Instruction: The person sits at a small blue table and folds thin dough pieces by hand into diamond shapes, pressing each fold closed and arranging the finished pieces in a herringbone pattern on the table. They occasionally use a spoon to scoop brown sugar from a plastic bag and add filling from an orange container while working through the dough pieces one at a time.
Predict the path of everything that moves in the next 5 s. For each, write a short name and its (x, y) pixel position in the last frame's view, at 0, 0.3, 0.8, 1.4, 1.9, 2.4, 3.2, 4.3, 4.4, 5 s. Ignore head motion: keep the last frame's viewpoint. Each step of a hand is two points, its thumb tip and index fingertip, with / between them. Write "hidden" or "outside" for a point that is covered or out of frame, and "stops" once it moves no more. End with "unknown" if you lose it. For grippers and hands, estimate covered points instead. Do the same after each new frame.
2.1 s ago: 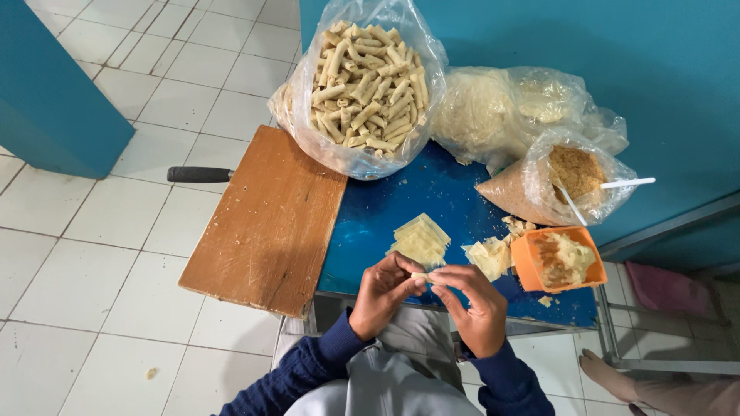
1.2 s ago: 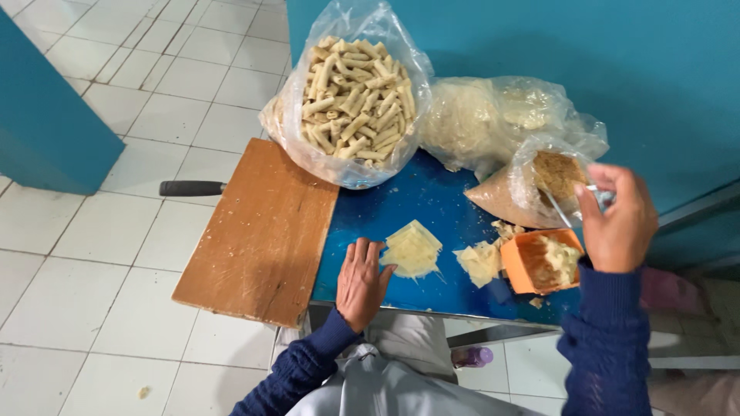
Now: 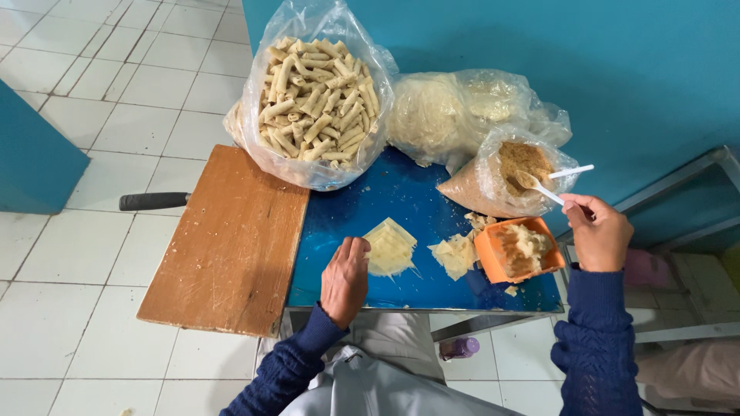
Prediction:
white plastic spoon: (543, 191) (521, 201) (404, 256) (459, 242) (524, 184) stops
left hand: (363, 259)/(365, 250) (364, 268)/(363, 248) (366, 264)/(365, 247) (377, 266)/(377, 248) (383, 273)/(383, 255) (380, 269)/(382, 258) (380, 262)/(382, 258) stops
right hand: (569, 202)/(566, 196) (550, 219)/(544, 210) (432, 262)/(427, 255) (489, 261)/(493, 255) (492, 222)/(486, 214) (403, 277)/(410, 257) (400, 254)/(398, 249) (393, 261)/(393, 256) stops

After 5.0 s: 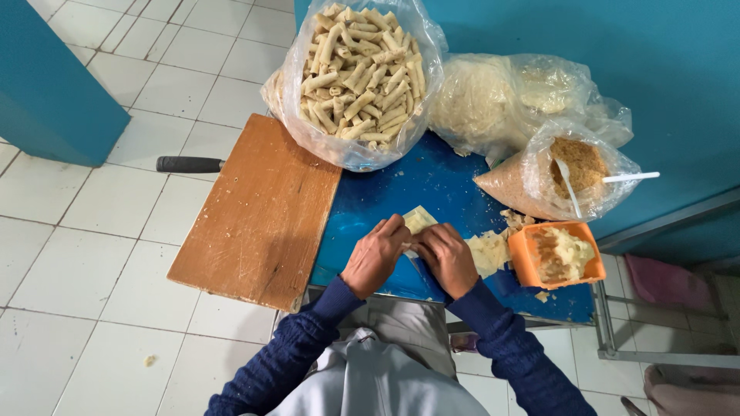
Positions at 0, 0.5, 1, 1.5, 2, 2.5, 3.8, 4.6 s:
white plastic spoon: (569, 185) (569, 185) (569, 185) (566, 185) (564, 185) (574, 188) (567, 198) (427, 253)
thin dough wrapper: (416, 231) (411, 230) (408, 229) (453, 67) hidden hidden hidden hidden
thin dough wrapper: hidden hidden hidden (419, 231) (419, 231) (419, 231) (409, 247) (409, 248)
left hand: (406, 247)/(405, 240) (400, 256)/(403, 242) (406, 265)/(410, 245) (406, 265)/(413, 244) (399, 229)/(388, 216) (402, 223)/(397, 218) (392, 241)/(390, 228) (382, 253)/(406, 243)
right hand: (414, 245)/(416, 239) (425, 250)/(413, 226) (413, 228)/(403, 204) (496, 105)/(496, 69) (579, 200)/(583, 198) (587, 202)/(588, 191) (590, 218)/(586, 208) (453, 258)/(448, 252)

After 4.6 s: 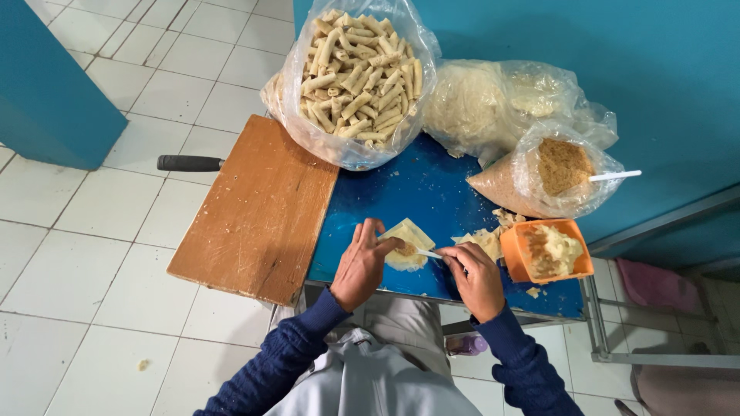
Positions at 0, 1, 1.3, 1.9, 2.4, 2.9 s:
white plastic spoon: (422, 252) (567, 188) (558, 180) stops
left hand: (378, 252)/(402, 242) (382, 255)/(377, 253) (383, 256)/(381, 254) (391, 255)/(391, 246) (400, 273)/(399, 249) (399, 246)/(399, 245)
right hand: (447, 257)/(443, 251) (592, 210)/(588, 198) (500, 225)/(488, 220) (425, 259)/(427, 255) (417, 265)/(413, 256) (415, 246)/(416, 244)

